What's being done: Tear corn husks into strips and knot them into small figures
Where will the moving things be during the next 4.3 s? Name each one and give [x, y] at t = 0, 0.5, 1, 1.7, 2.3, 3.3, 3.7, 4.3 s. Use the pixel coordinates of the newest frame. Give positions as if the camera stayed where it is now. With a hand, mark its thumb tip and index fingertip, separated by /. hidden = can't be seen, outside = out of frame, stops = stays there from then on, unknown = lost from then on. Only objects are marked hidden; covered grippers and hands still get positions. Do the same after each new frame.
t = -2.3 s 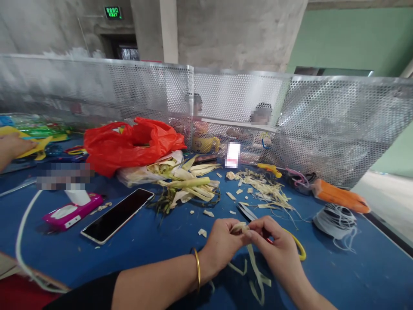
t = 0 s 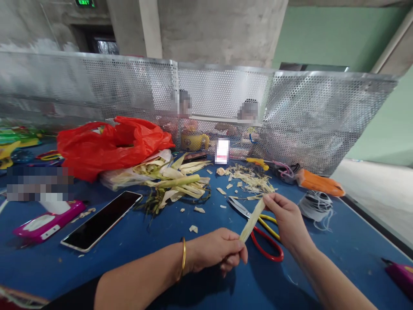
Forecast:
pale corn husk strips: [252, 220] [253, 228] [249, 224] [227, 200] [227, 199] [239, 209] [237, 207] [237, 211]
left hand: [250, 245]/[245, 262] [238, 207]/[238, 216] [262, 212]/[256, 224] [231, 184]/[233, 194] [227, 185]/[231, 194] [244, 204]/[246, 213] [241, 198]/[239, 207] [239, 200]/[239, 192]
right hand: [264, 194]/[265, 202] [268, 194]/[270, 206] [259, 198]/[258, 201] [242, 219]/[241, 218] [248, 209]/[252, 219] [241, 220]/[236, 203] [244, 215]/[246, 229] [247, 213]/[251, 227]

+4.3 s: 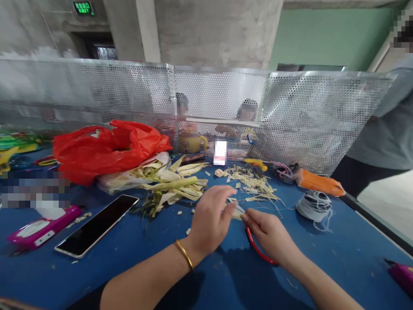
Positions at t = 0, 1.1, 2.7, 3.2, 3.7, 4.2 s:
pale corn husk strips: [234, 213] [237, 225] [228, 222] [240, 227] [239, 215] [232, 219]
left hand: [234, 201]/[235, 193] [239, 215]/[235, 236] [231, 206]/[227, 211] [241, 222]/[240, 238] [236, 214]/[237, 229] [234, 218]/[234, 230]
right hand: [244, 215]/[249, 229] [243, 219]/[252, 234] [243, 221]/[244, 232] [244, 222]/[246, 235] [251, 215]/[244, 208] [272, 204]/[264, 203]

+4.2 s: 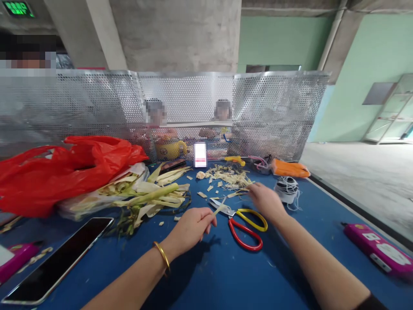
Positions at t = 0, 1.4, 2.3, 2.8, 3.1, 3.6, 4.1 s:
pale corn husk strips: [212, 217] [199, 234] [200, 240] [202, 240] [203, 243] stops
right hand: [250, 195]/[244, 196] [231, 182]/[238, 188] [250, 205]/[253, 209] [256, 207]/[254, 211] [270, 192]/[268, 197] [262, 201]/[261, 205] [265, 220]/[264, 226]

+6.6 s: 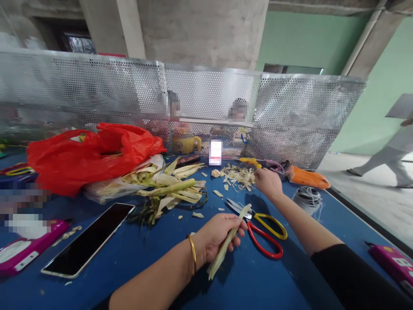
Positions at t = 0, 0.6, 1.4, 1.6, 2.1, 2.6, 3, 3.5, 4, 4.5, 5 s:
pale corn husk strips: [227, 242] [202, 205] [181, 189] [183, 190] [186, 194] [193, 200] [196, 205] [207, 216] [216, 229] [218, 234] [224, 248]
red and yellow scissors: [258, 227] [256, 225] [204, 265] [228, 222] [233, 263] [265, 234] [238, 212] [239, 226] stops
spool of grey string: [308, 201] [308, 201] [308, 201] [308, 201] [308, 201] [308, 201] [308, 201] [308, 201] [308, 201] [306, 207] [303, 214]
left hand: [243, 220]/[245, 228] [207, 184]/[210, 185] [182, 170]/[183, 170] [185, 172]/[186, 171] [190, 174]/[190, 174] [198, 179]/[199, 179] [203, 183]/[204, 183] [214, 196]/[218, 196] [227, 207]/[229, 209] [233, 213]/[235, 218] [245, 231]/[245, 237]
right hand: [251, 180]/[251, 178] [267, 224]/[257, 217] [211, 268]/[201, 248] [228, 224]/[223, 219] [242, 259]/[229, 250] [266, 230]/[256, 225] [239, 214]/[238, 203] [273, 214]/[274, 212] [278, 210]/[275, 213] [259, 223]/[257, 228] [232, 262]/[232, 265]

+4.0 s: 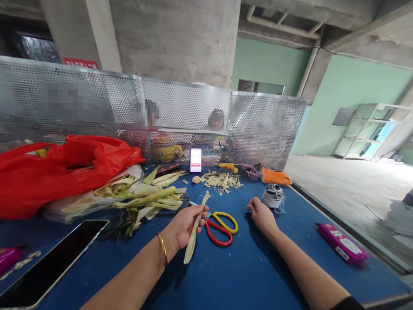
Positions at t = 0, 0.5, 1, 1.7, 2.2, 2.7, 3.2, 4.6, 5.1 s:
pale corn husk strips: [195, 229] [197, 234] [203, 246] [195, 236] [196, 235] [197, 234] [196, 221] stops
red and yellow scissors: [215, 223] [215, 223] [215, 223] [219, 231] [270, 250] [259, 234] [252, 227] stops
spool of grey string: [274, 197] [269, 199] [265, 204] stops
short piece of grey string: hidden hidden hidden hidden hidden [219, 219] [214, 197] [213, 207] [213, 207]
left hand: [205, 207]/[207, 209] [210, 213]/[212, 216] [221, 227]/[221, 232] [207, 214]/[211, 217] [207, 213]/[210, 216] [211, 213]/[211, 219] [212, 207]/[211, 216] [212, 207]/[213, 213] [212, 204]/[213, 211]
right hand: [250, 206]/[249, 209] [233, 219]/[232, 224] [209, 255]/[209, 259] [231, 240]/[222, 224] [267, 242]/[261, 244] [248, 227]/[250, 234] [226, 214]/[225, 217] [210, 210]/[213, 220] [218, 204]/[222, 213]

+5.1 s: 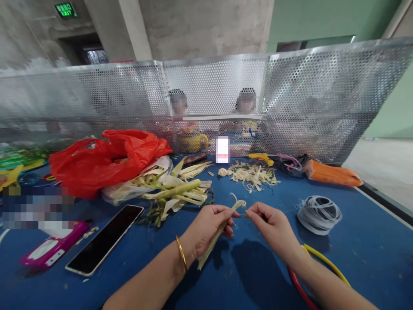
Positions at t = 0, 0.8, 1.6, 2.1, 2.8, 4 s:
pale corn husk strips: [219, 231] [234, 231] [226, 223] [240, 214] [248, 239] [247, 241]
short piece of grey string: [241, 214] [248, 218] [237, 222] [242, 217] [250, 228] [248, 233]
left hand: [238, 210]/[239, 218] [239, 229]/[244, 239] [235, 220]/[236, 227] [238, 213]/[240, 223] [246, 235]/[247, 242] [249, 238]/[249, 244]
right hand: [247, 210]/[252, 222] [255, 210]/[256, 217] [243, 231]/[243, 240] [238, 217]/[246, 227] [248, 214]/[255, 224] [247, 216]/[252, 226]

